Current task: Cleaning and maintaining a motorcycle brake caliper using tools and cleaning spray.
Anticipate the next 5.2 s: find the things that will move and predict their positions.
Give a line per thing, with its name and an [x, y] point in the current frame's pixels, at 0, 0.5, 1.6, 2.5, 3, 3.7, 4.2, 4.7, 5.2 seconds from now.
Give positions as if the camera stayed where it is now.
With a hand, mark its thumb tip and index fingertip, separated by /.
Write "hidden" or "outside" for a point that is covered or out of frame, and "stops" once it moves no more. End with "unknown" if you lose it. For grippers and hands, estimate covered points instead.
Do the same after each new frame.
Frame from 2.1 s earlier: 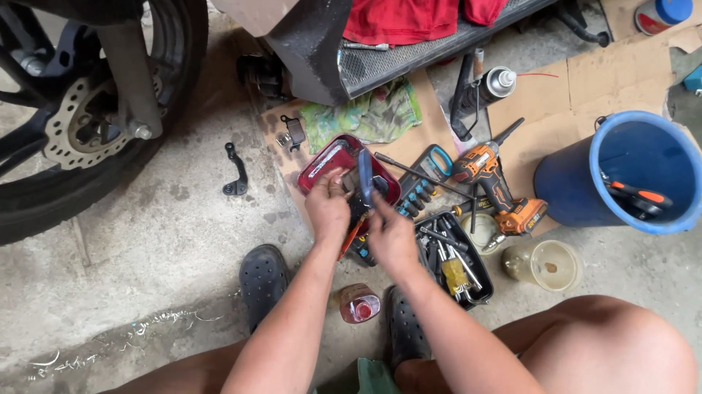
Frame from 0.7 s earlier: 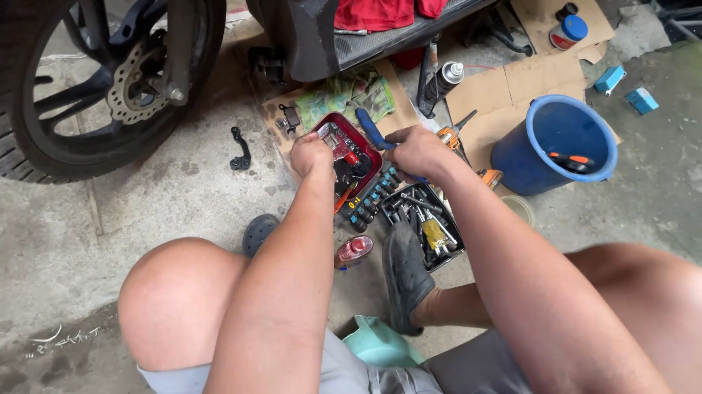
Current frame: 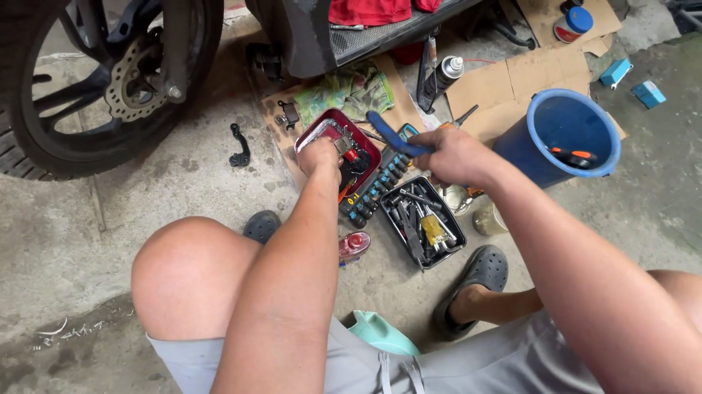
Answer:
blue-handled wire brush: [397, 141] [380, 143] [350, 159] [365, 170] [358, 181] [355, 162] [350, 156] [344, 164] [342, 166]
brake pad: [341, 142] [340, 169] [332, 165] [358, 156] [316, 163] [325, 165] [334, 167] [330, 162] [328, 159]
left hand: [330, 139]/[328, 145] [330, 153]/[329, 144] [336, 157]/[338, 157] [349, 150]/[355, 148] [304, 157]/[309, 156] [314, 160]/[317, 158] [327, 161]/[330, 156] [325, 155]/[330, 150] [328, 155]/[334, 152]
right hand: [419, 162]/[412, 147] [390, 164]/[388, 151] [354, 178]/[352, 166] [369, 176]/[363, 173] [370, 201]/[369, 196] [364, 181]/[360, 173] [357, 173]/[354, 166] [353, 191]/[349, 180] [351, 190]/[348, 180]

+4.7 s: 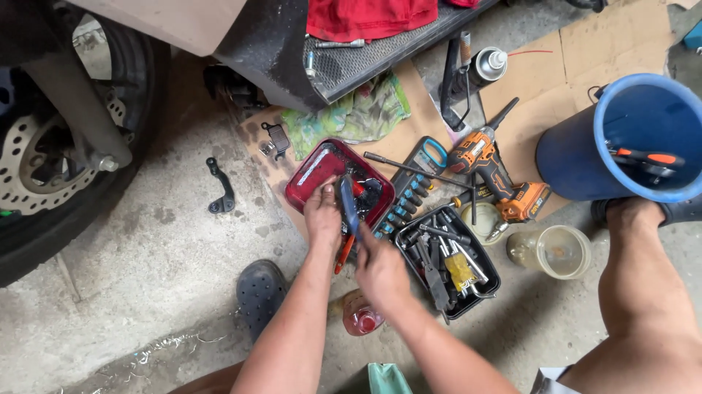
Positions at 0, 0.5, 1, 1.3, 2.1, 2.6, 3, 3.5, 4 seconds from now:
blue-handled wire brush: [350, 210] [348, 215] [361, 196] [382, 194] [385, 181] [380, 177] [366, 198] [371, 172] [355, 178]
brake pad: [336, 193] [332, 192] [342, 195] [338, 187] [347, 185] [351, 179] [343, 182] [339, 179] [338, 186]
left hand: [328, 186]/[335, 177] [331, 187]/[339, 180] [324, 188]/[332, 179] [318, 183]/[329, 174] [326, 178]/[338, 171] [343, 179]/[345, 165] [337, 182]/[338, 168] [331, 179]/[332, 165] [333, 184]/[335, 172]
right hand: [363, 250]/[358, 229] [359, 250]/[356, 230] [372, 223]/[369, 207] [394, 226]/[391, 206] [387, 217]/[386, 192] [387, 219]/[388, 190] [373, 234]/[373, 210] [377, 212]/[377, 185] [363, 216]/[362, 190]

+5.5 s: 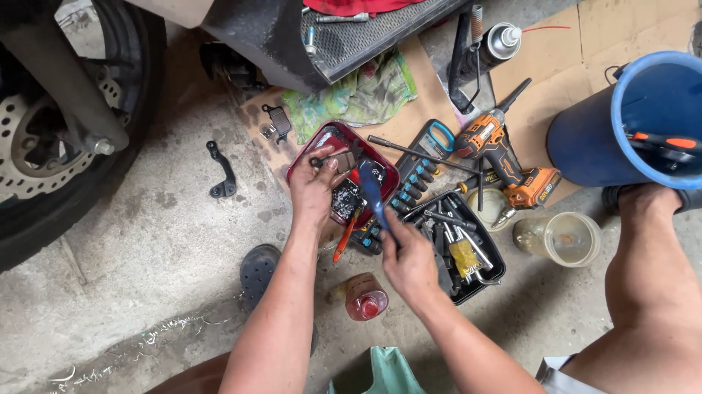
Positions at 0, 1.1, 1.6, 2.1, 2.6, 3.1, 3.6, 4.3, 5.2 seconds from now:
blue-handled wire brush: [373, 194] [360, 194] [361, 205] [369, 218] [363, 196] [361, 186] [353, 157] [402, 193] [379, 184]
brake pad: [338, 162] [336, 165] [335, 168] [331, 166] [350, 166] [337, 171] [341, 167] [344, 170] [345, 174]
left hand: [333, 159]/[329, 147] [327, 159]/[333, 148] [324, 164]/[330, 155] [316, 158]/[322, 149] [329, 154]/[344, 151] [327, 159]/[336, 154] [328, 155]/[337, 148] [354, 177]/[342, 155] [339, 167]/[336, 156]
right hand: [382, 235]/[383, 210] [369, 231]/[369, 207] [366, 241]/[367, 215] [376, 253]/[375, 231] [372, 213]/[375, 215] [376, 225]/[372, 200] [366, 197]/[362, 171] [411, 231]/[412, 206] [394, 218]/[390, 194]

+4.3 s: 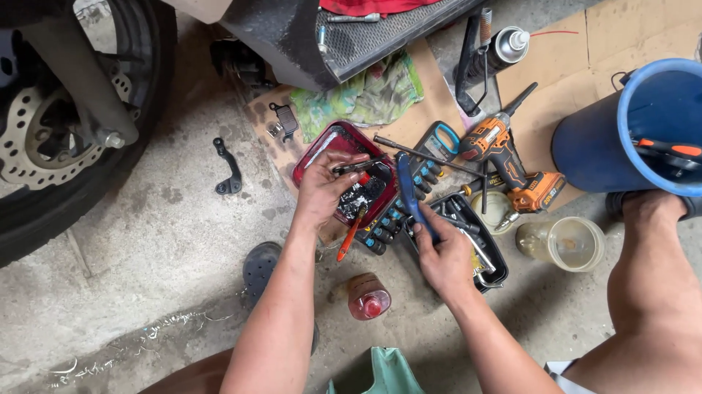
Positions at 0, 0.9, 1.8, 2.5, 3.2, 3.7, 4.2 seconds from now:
blue-handled wire brush: [409, 193] [387, 183] [393, 206] [370, 189] [354, 197] [363, 170] [388, 162]
brake pad: [352, 167] [352, 172] [346, 172] [346, 174] [337, 169] [347, 170] [355, 167]
left hand: [361, 175]/[350, 153] [346, 165]/[343, 154] [337, 175]/[329, 173] [345, 174]/[337, 168] [335, 177]/[329, 155] [343, 183]/[335, 151] [344, 180]/[344, 149]
right hand: [417, 231]/[418, 206] [401, 217]/[397, 193] [402, 232]/[399, 219] [377, 219]/[374, 199] [373, 214]/[373, 215] [372, 205]/[369, 183] [397, 197]/[395, 177]

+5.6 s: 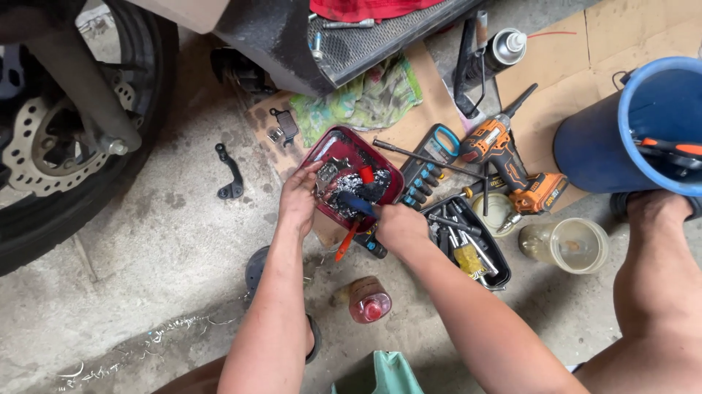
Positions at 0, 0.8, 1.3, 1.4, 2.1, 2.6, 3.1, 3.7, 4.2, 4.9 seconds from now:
blue-handled wire brush: [361, 206] [351, 205] [386, 184] [389, 190] [378, 242] stops
brake pad: [327, 177] [335, 193] [343, 179] [338, 175] [340, 172] [346, 174] [369, 179] [374, 183] [372, 180] [365, 186]
clear plastic bottle with red cap: [369, 300] [369, 300] [369, 300] [369, 300] [369, 300] [386, 313] [432, 302] [431, 288] [427, 312] [436, 323]
left hand: [311, 175]/[319, 162] [336, 185]/[338, 171] [327, 188]/[324, 169] [328, 190]/[319, 165] [336, 164]/[330, 154] [349, 191]/[339, 160] [367, 185]/[364, 175] [377, 195]/[368, 172] [372, 175]/[369, 172] [374, 193]/[370, 183]
right hand: [382, 225]/[385, 226] [368, 238]/[363, 219] [397, 212]/[394, 193] [400, 219]/[396, 200] [394, 318]/[370, 266] [399, 319]/[385, 286] [400, 267]/[412, 254] [387, 249]/[405, 240] [400, 284]/[420, 267] [400, 290]/[420, 271]

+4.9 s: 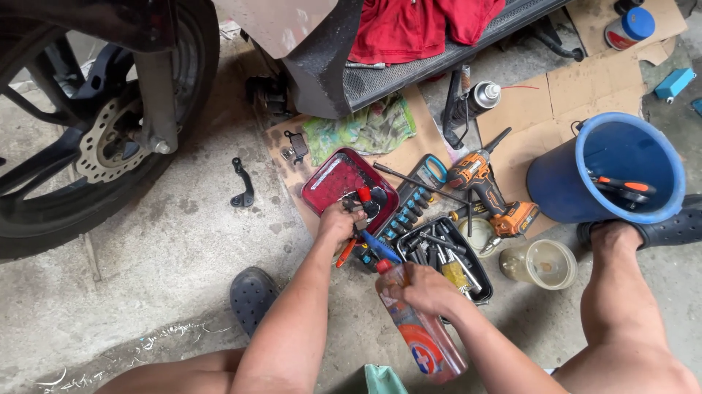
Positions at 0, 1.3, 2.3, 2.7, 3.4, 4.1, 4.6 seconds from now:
brake pad: [353, 208] [356, 210] [358, 196] [362, 198] [360, 200] [287, 159] [282, 140]
clear plastic bottle with red cap: [419, 324] [394, 320] [379, 307] [377, 312] [382, 314] [382, 313] [388, 314]
left hand: [361, 213]/[357, 206] [346, 206]/[344, 199] [343, 192]/[347, 191] [360, 204]/[363, 192] [354, 199]/[350, 188] [277, 158]/[266, 150] [283, 137]/[276, 139]
right hand: [386, 295]/[403, 281] [371, 287]/[383, 280] [393, 324]/[382, 295] [386, 329]/[385, 302] [387, 331]/[390, 307] [389, 330]/[392, 306] [395, 335]/[398, 310]

